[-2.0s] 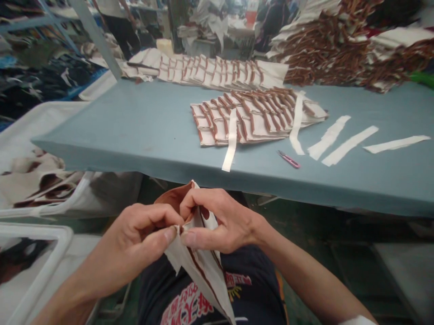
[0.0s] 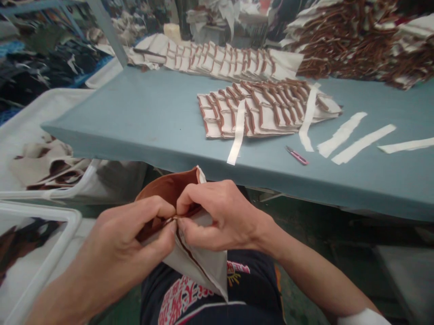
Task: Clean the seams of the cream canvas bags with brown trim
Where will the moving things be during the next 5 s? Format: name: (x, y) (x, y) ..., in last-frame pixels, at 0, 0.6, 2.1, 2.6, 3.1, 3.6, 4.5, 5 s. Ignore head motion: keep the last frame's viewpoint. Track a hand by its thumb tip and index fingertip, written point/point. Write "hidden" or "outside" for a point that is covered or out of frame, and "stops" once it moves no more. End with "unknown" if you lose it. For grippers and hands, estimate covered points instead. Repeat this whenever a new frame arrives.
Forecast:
cream canvas bag with brown trim: (192, 242) (192, 240) (186, 243) (182, 242) (182, 249) (192, 246) (201, 253) (174, 249)
left hand: (165, 221)/(170, 229) (168, 209)/(163, 215) (158, 227)/(167, 227) (157, 221)/(162, 230) unknown
right hand: (185, 220)/(186, 221) (179, 215)/(182, 216) (168, 224)/(174, 221) (180, 220)/(182, 225) (180, 224)/(184, 226) (186, 220)/(191, 223) (173, 233)/(198, 216) (186, 205)/(194, 211)

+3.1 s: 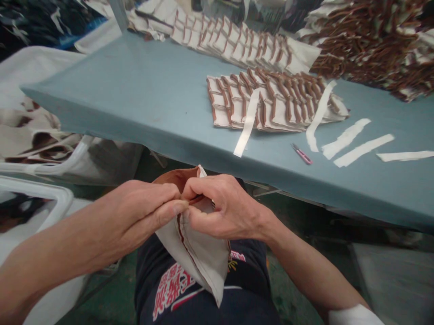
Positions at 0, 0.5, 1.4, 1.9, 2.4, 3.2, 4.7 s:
cream canvas bag with brown trim: (195, 238) (205, 236) (216, 243) (196, 239) (212, 232) (222, 243) (202, 252)
right hand: (191, 211)/(196, 214) (200, 208)/(204, 212) (191, 221)/(210, 205) (213, 192)/(210, 199) (197, 189)/(209, 191) (206, 222)/(218, 202) (186, 212)/(206, 209)

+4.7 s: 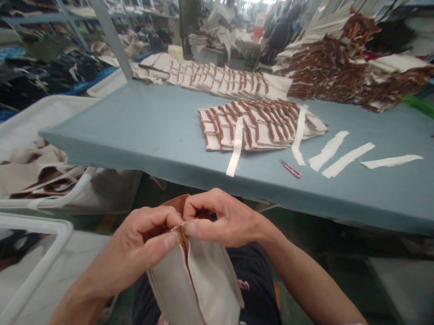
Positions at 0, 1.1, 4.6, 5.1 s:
cream canvas bag with brown trim: (193, 275) (193, 277) (206, 262) (200, 261)
right hand: (178, 238)/(197, 233) (185, 236)/(194, 234) (189, 225)/(212, 232) (216, 199)/(211, 214)

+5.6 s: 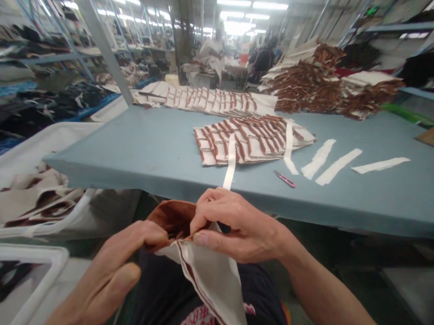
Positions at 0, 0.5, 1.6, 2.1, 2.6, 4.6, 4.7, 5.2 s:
cream canvas bag with brown trim: (203, 266) (208, 274) (205, 289) (206, 292) (208, 293) (207, 232) (203, 232) (202, 246)
left hand: (138, 268)/(164, 253) (187, 247)/(186, 265) (187, 256)/(179, 275) (187, 254)/(186, 269) (182, 252)/(182, 272) (190, 227)/(188, 242) (188, 224)/(188, 240) (180, 228)/(180, 244)
right hand: (191, 239)/(198, 247) (202, 240)/(201, 248) (178, 278)/(203, 254) (179, 265)/(199, 251) (184, 254)/(199, 250) (286, 180)/(289, 180) (285, 180)/(288, 183) (283, 184)/(281, 191)

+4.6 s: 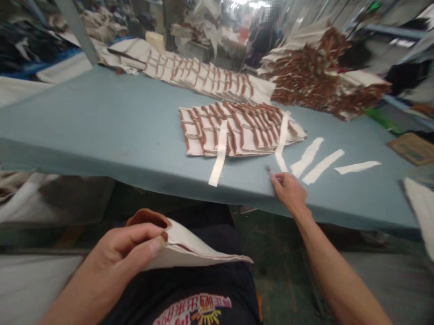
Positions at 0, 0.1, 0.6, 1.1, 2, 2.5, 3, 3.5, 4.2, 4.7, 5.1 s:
cream canvas bag with brown trim: (182, 246) (175, 246) (171, 275) (153, 288) (155, 295) (160, 294) (159, 291) (159, 288) (158, 275) (162, 290) (165, 303)
pink thread snips: (273, 175) (271, 176) (270, 180) (181, 286) (179, 294) (182, 297) (175, 300) (161, 315) (149, 300) (147, 282) (153, 297)
left hand: (159, 242)/(156, 258) (156, 240)/(156, 258) (139, 253)/(139, 273) (124, 273)/(127, 289) (139, 273)/(136, 287) (144, 274)/(143, 286) unknown
right hand: (272, 178)/(274, 178) (271, 178)/(273, 180) (272, 184)/(268, 191) (183, 283)/(193, 298) (188, 283)/(195, 294) (187, 285)/(195, 291) (184, 293)/(190, 287) (173, 304)/(178, 293) (156, 280)/(163, 274) (153, 270)/(159, 269) (164, 292)/(164, 281)

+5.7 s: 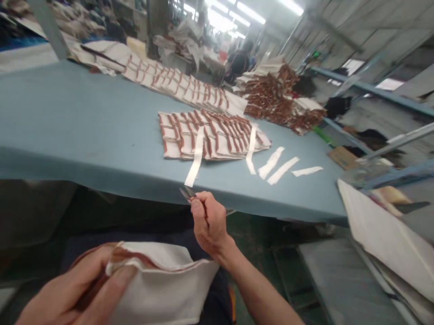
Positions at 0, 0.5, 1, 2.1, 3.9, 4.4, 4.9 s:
cream canvas bag with brown trim: (160, 273) (177, 263) (166, 272) (126, 285) hidden hidden (153, 207)
pink thread snips: (190, 197) (242, 174) (243, 179) stops
right hand: (196, 199)/(193, 201) (241, 174)/(241, 172) (148, 254)/(165, 245) (122, 264)/(135, 272) (205, 147)/(206, 153) (192, 173)/(195, 167) (195, 176)/(194, 181)

